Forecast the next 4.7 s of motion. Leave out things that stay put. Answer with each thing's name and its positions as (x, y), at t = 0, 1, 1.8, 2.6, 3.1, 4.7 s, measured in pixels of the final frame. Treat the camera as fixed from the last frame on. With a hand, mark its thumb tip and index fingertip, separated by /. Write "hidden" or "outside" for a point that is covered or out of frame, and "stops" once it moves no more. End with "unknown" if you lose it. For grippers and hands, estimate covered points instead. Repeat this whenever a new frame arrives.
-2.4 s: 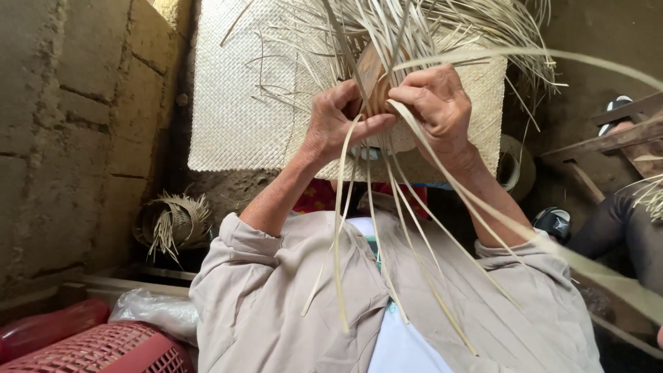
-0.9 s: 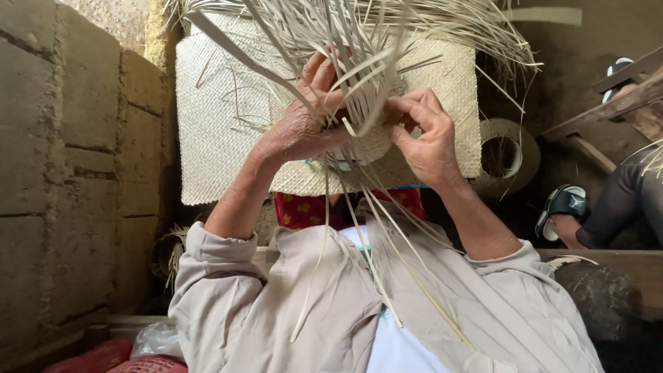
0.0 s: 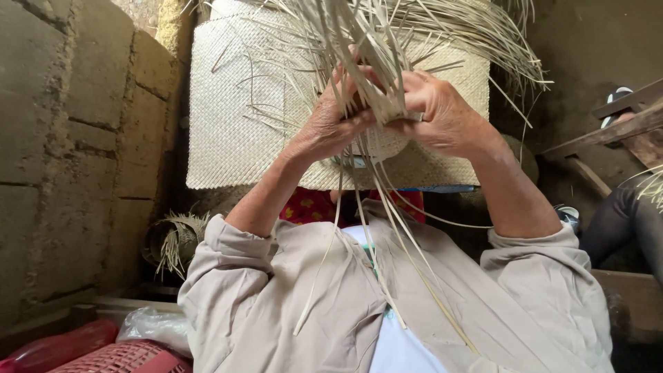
partly woven straw basket on a wooden mold: (373, 114) (374, 112) (376, 112) (380, 112) (379, 111) (364, 100)
left hand: (382, 112)/(377, 63) (383, 119)/(381, 76) (387, 114)/(388, 62) (391, 116)/(387, 52) (395, 111)/(384, 74) outside
right hand: (382, 126)/(372, 120) (393, 103)/(394, 107) (398, 98)/(413, 92) (411, 95)/(427, 91) (402, 124)/(406, 121) (390, 192)/(399, 190)

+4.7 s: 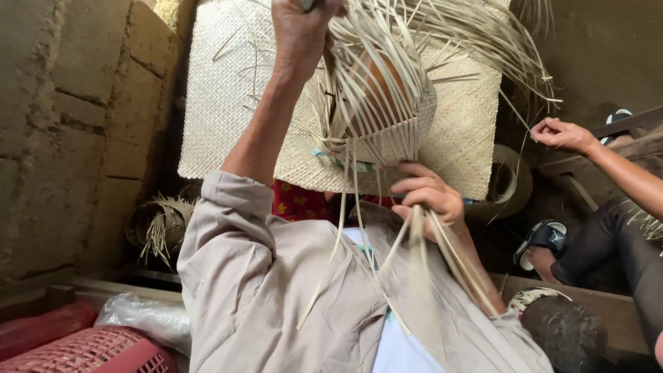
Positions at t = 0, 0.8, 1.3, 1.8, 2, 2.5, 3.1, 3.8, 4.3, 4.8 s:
left hand: outside (338, 129)/(324, 130) (429, 185)/(430, 147) (405, 177)/(421, 162) (402, 177)/(422, 164) (412, 174)/(422, 156) (405, 174)/(422, 165) (411, 129)/(412, 121) (380, 129)/(383, 129) (252, 149)/(247, 144)
right hand: (395, 206)/(404, 205) (455, 165)/(516, 116) (434, 135)/(436, 115) (430, 136)/(417, 114) (435, 129)/(425, 118) (421, 121)/(420, 113) (402, 131)/(402, 131) (405, 133)/(455, 92) (398, 134)/(416, 112) (397, 135)/(412, 114)

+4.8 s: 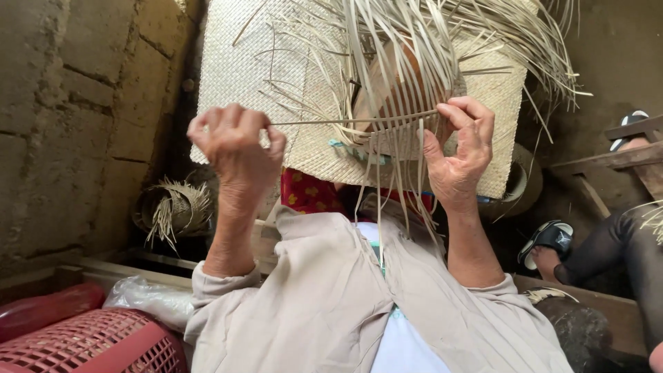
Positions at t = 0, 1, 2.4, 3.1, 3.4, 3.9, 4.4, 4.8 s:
left hand: (268, 136)/(263, 130) (365, 132)/(355, 137) (366, 128)/(374, 92) (373, 123)/(387, 81) (370, 129)/(375, 111) (381, 131)/(372, 121) (385, 126)/(374, 118) (390, 132)/(377, 106)
right hand: (422, 127)/(440, 106) (422, 127)/(445, 104) (372, 158)/(393, 123) (377, 123)/(388, 108) (372, 145)/(377, 138) (378, 125)/(377, 117) (388, 153)/(384, 142) (389, 119)/(390, 107)

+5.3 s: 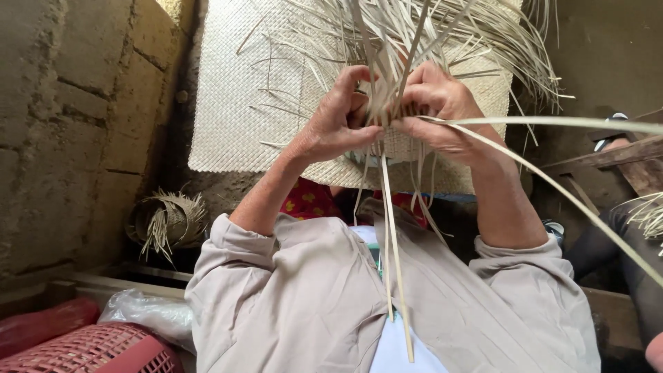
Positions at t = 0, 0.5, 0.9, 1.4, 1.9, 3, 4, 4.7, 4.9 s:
left hand: (382, 123)/(376, 83) (386, 130)/(382, 91) (390, 126)/(382, 84) (393, 121)/(382, 82) (397, 120)/(383, 75) (407, 122)/(406, 36) (417, 126)/(408, 59) (418, 119)/(425, 72) (412, 115)/(420, 79)
right hand: (387, 127)/(383, 112) (384, 148)/(390, 139) (375, 126)/(386, 106) (395, 140)/(401, 125) (398, 146)/(403, 136) (413, 141)/(431, 109) (402, 103)/(420, 87) (406, 111)/(416, 101) (411, 131)/(419, 131)

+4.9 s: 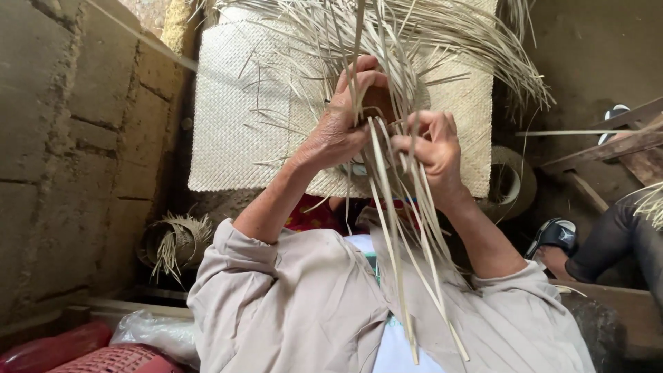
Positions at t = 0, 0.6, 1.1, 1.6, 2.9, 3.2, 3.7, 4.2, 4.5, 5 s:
left hand: (387, 123)/(389, 88) (397, 119)/(386, 84) (389, 113)/(375, 61) (369, 120)/(358, 61) (383, 123)/(398, 71) (400, 112)/(399, 80) (412, 104)/(399, 83) (410, 105)/(398, 78) (399, 96)/(396, 87) (399, 104)/(402, 85)
right hand: (388, 137)/(396, 137) (388, 134)/(399, 127) (398, 121)/(405, 91) (404, 128)/(429, 97) (395, 117)/(395, 104) (400, 125)/(400, 117) (396, 107)/(397, 98) (409, 129)/(412, 113) (411, 117)/(414, 121) (414, 125)/(418, 123)

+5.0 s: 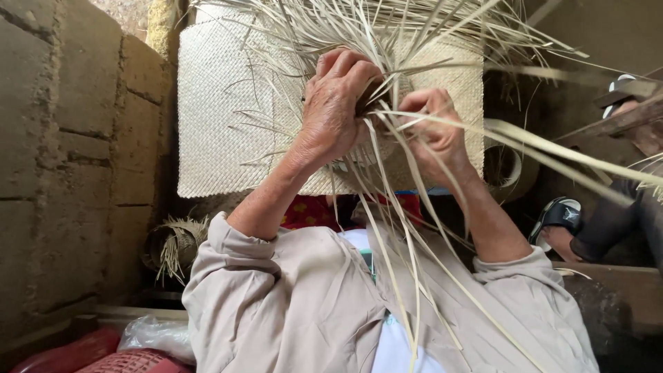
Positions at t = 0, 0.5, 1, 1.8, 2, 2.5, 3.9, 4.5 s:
partly woven straw basket on a wooden mold: (367, 118) (366, 118) (365, 120) (358, 110) (358, 112) (357, 107) (352, 109) (351, 112)
left hand: (376, 102)/(379, 82) (381, 106)/(378, 79) (390, 103)/(394, 91) (289, 11)/(293, 12) (265, 0)/(263, 6) (304, 124)/(303, 120) (396, 162)/(386, 139) (382, 153)/(386, 141)
right hand: (394, 123)/(399, 120) (408, 91)/(396, 92) (393, 111)/(402, 93) (372, 205)/(384, 204) (439, 182)/(439, 190) (457, 132)/(479, 110) (396, 117)/(380, 97) (392, 108)/(383, 102)

